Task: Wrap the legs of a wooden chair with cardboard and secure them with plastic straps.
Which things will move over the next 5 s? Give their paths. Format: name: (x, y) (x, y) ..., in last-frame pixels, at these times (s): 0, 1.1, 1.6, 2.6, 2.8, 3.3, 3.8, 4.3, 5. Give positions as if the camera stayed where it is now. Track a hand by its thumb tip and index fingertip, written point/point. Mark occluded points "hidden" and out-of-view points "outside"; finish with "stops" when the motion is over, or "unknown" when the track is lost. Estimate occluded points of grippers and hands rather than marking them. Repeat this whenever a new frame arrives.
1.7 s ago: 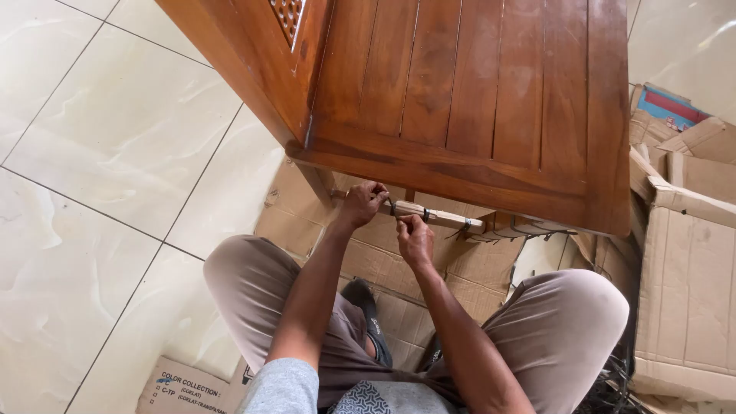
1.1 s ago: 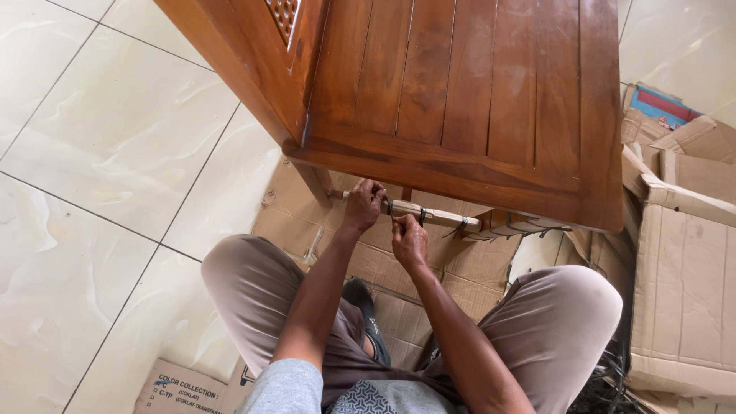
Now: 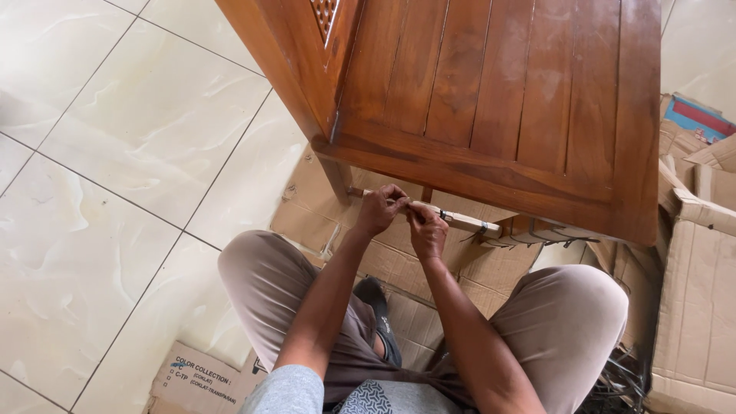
right hand: (408, 211)/(409, 204) (413, 206)/(419, 205) (412, 210)/(413, 202) (410, 210)/(410, 205) (408, 209)/(410, 205) (408, 210)/(411, 205) (409, 211)/(414, 205) (409, 216)/(413, 215) (412, 226)/(416, 225)

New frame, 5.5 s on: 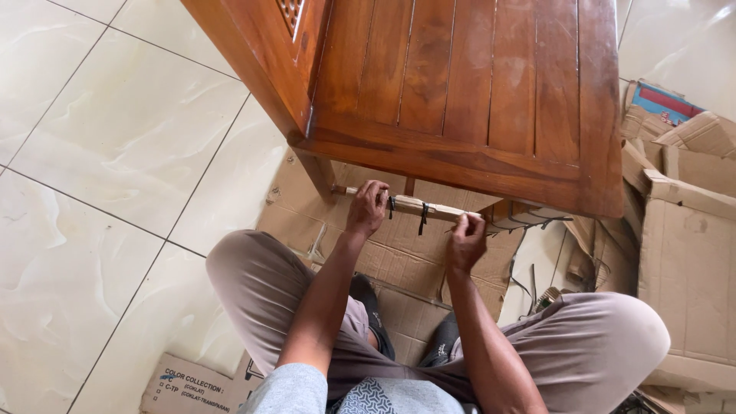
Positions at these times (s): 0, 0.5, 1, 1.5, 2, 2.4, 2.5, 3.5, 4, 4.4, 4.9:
black plastic strap: hidden hidden hidden hidden hidden hidden (542, 241) (404, 229) (387, 235) (392, 230) (396, 195)
left hand: (383, 193)/(388, 190) (402, 210)/(396, 195) (390, 207)/(390, 186) (399, 205)/(397, 191) (403, 208)/(401, 196) (399, 207)/(399, 194) (399, 207)/(398, 194) (392, 197)/(393, 186) (401, 190)/(393, 195) stops
right hand: (464, 215)/(466, 215) (495, 222)/(512, 227) (521, 203)/(535, 206) (530, 183)/(546, 187) (527, 237)/(538, 241) (530, 257)/(528, 245) (530, 256)/(531, 244) (405, 213)/(406, 212) (393, 211)/(395, 210) stops

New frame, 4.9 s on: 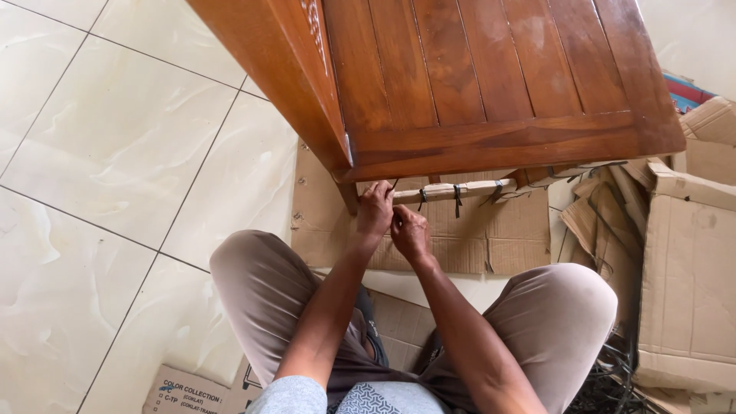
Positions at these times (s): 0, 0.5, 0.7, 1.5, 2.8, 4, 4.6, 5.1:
left hand: (392, 193)/(392, 191) (394, 198)/(395, 197) (392, 201)/(397, 199) (399, 188)/(399, 187) (406, 194)/(404, 194) (403, 200)/(408, 197) (400, 206)/(402, 201) (404, 194)/(402, 197)
right hand: (394, 217)/(393, 214) (395, 184)/(394, 190) (395, 180)/(395, 191) (398, 216)/(410, 205) (402, 215)/(402, 211) (407, 204)/(410, 204) (410, 198)/(406, 204) (409, 198)/(407, 202)

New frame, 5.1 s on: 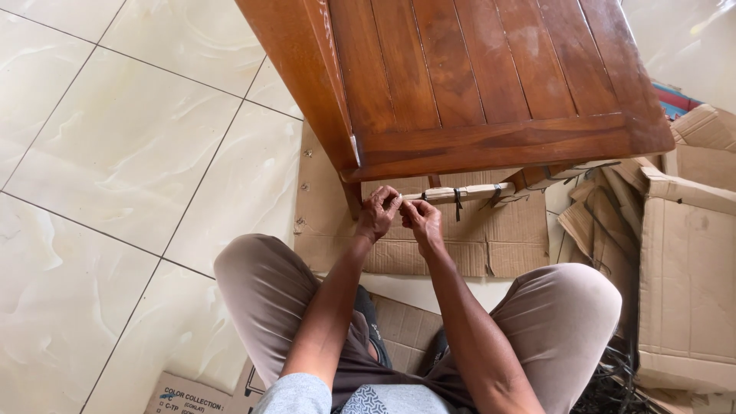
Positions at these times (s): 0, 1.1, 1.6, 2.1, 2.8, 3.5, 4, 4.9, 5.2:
left hand: (400, 197)/(398, 200) (391, 184)/(393, 188) (390, 186)/(391, 192) (403, 196)/(399, 198) (392, 203)/(397, 198) stops

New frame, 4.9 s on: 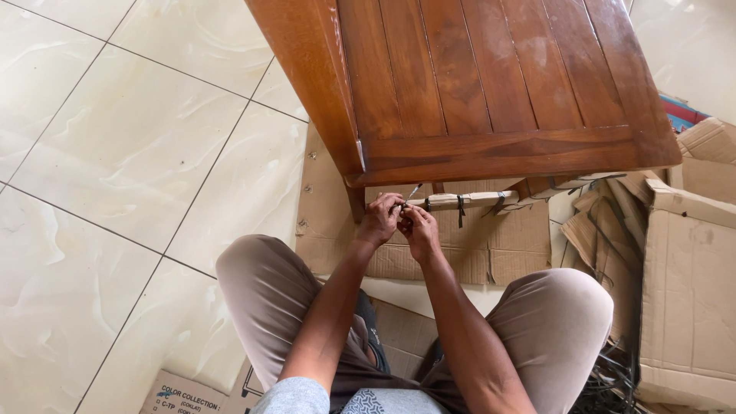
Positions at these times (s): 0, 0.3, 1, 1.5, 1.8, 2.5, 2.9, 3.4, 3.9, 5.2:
left hand: (399, 206)/(404, 205) (401, 209)/(403, 207) (394, 206)/(396, 202) (391, 202)/(394, 199) (390, 200)/(393, 198) (388, 200)/(391, 197) (398, 201)/(397, 196) stops
right hand: (406, 210)/(405, 206) (406, 210)/(406, 205) (402, 209)/(402, 207) (400, 213)/(399, 213) (400, 218)/(399, 218) (401, 227)/(399, 224) (401, 224)/(402, 223) (402, 224)/(402, 222) (400, 222)/(401, 226) (398, 229)/(399, 235)

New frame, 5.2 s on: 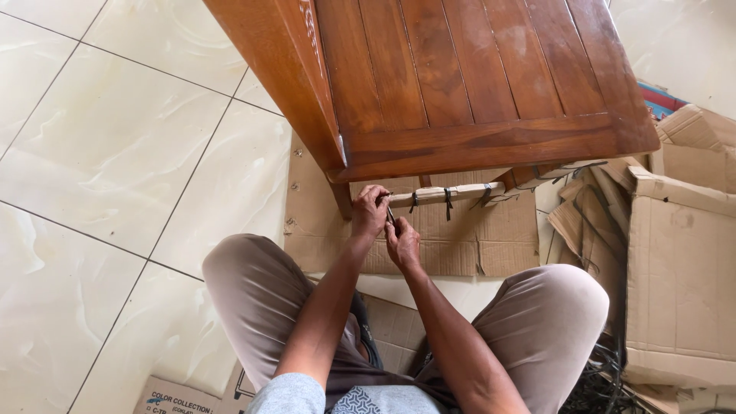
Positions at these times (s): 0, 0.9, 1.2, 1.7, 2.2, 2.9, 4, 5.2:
small torn corrugated cardboard piece: (568, 228) (568, 228) (568, 228) (568, 228) (568, 228) (568, 228) (568, 228) (550, 239)
left hand: (388, 198)/(389, 196) (390, 198)/(390, 197) (396, 204)/(391, 192) (395, 209)/(390, 192) (426, 231)/(429, 207) (434, 283)/(437, 277) (450, 282)/(451, 277) (458, 263)/(465, 257)
right hand: (387, 225)/(389, 230) (389, 228)/(389, 234) (396, 230)/(397, 235) (415, 241)/(416, 245) (431, 253)/(432, 257) (470, 281)/(470, 282) (565, 255)/(577, 245) (525, 262)/(522, 250)

